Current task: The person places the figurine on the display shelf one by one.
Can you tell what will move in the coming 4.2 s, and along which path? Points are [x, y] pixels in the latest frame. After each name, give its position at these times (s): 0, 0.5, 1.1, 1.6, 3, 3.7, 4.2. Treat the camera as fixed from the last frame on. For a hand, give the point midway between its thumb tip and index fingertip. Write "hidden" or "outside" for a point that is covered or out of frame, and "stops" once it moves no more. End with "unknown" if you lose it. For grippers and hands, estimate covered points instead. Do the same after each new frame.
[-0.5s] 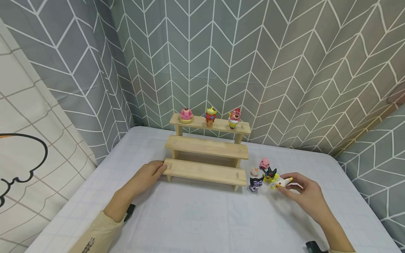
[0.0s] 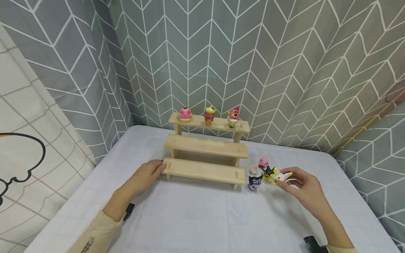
yellow figurine with white hood: [279, 176] [271, 172] [260, 163] [245, 155] [216, 144] [205, 141] [196, 139]
right hand: [279, 179] [272, 174] [259, 166] [245, 158] [213, 146] [203, 144] [194, 140]

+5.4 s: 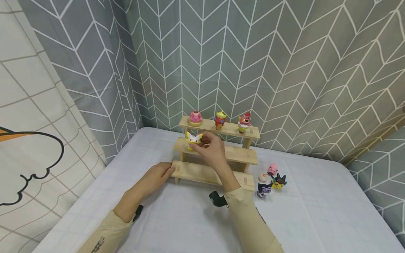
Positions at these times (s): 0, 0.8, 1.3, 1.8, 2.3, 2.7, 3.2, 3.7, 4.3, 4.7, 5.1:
right hand: [192, 142] [201, 146] [211, 150] [225, 154] [255, 157] [272, 159] [288, 166] [285, 171] [278, 183] [278, 184] [281, 182]

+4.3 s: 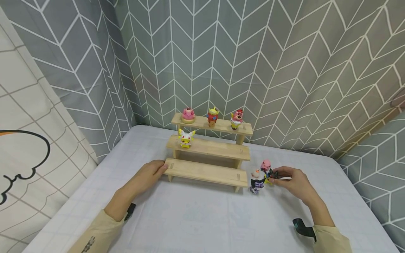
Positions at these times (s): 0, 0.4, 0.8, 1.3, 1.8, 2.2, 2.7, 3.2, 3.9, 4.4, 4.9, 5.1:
yellow figurine with black hood: [272, 176] [272, 176] [274, 174] [276, 168] [277, 160] [275, 158] [265, 155] [250, 150] [231, 145] [222, 143] [213, 141] [212, 141]
right hand: [271, 178] [271, 179] [273, 177] [276, 171] [279, 162] [277, 159] [267, 157] [252, 153] [230, 147] [221, 144] [212, 142] [211, 142]

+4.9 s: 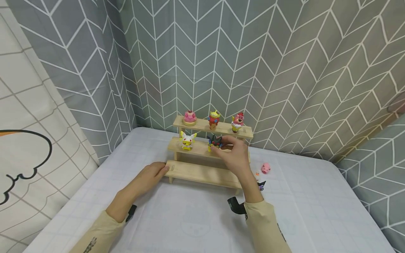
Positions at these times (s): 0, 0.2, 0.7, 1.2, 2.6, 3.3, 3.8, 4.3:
right hand: [213, 145] [212, 145] [209, 146] [212, 150] [262, 155] [289, 163] [304, 171] [279, 175]

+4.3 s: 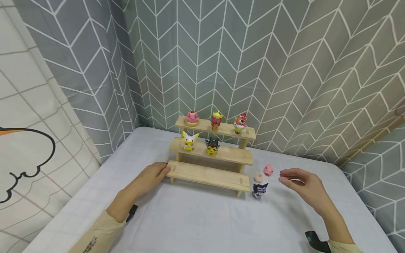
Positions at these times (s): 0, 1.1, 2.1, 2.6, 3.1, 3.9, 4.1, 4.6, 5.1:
black and purple figurine: [259, 190] [259, 190] [262, 185] [267, 180] [270, 175] [260, 162] [256, 159] [247, 153] [240, 150]
right hand: [282, 177] [259, 192] [263, 187] [267, 182] [272, 177] [261, 164] [257, 161] [248, 155] [241, 151]

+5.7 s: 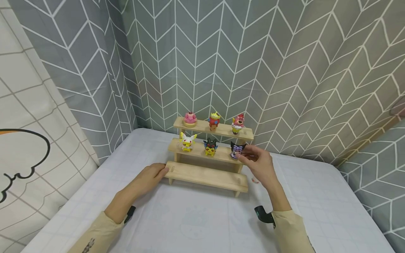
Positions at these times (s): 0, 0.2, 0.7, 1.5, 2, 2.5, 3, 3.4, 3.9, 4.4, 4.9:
small pink pig figurine: [266, 170] [266, 170] [266, 170] [266, 170] [266, 170] [266, 170] [266, 169] [270, 162] [268, 155] [258, 150] [239, 156]
right hand: [239, 153] [241, 154] [258, 153] [277, 157] [273, 165] [267, 171] [268, 171] [271, 163] [269, 155] [260, 150] [241, 157]

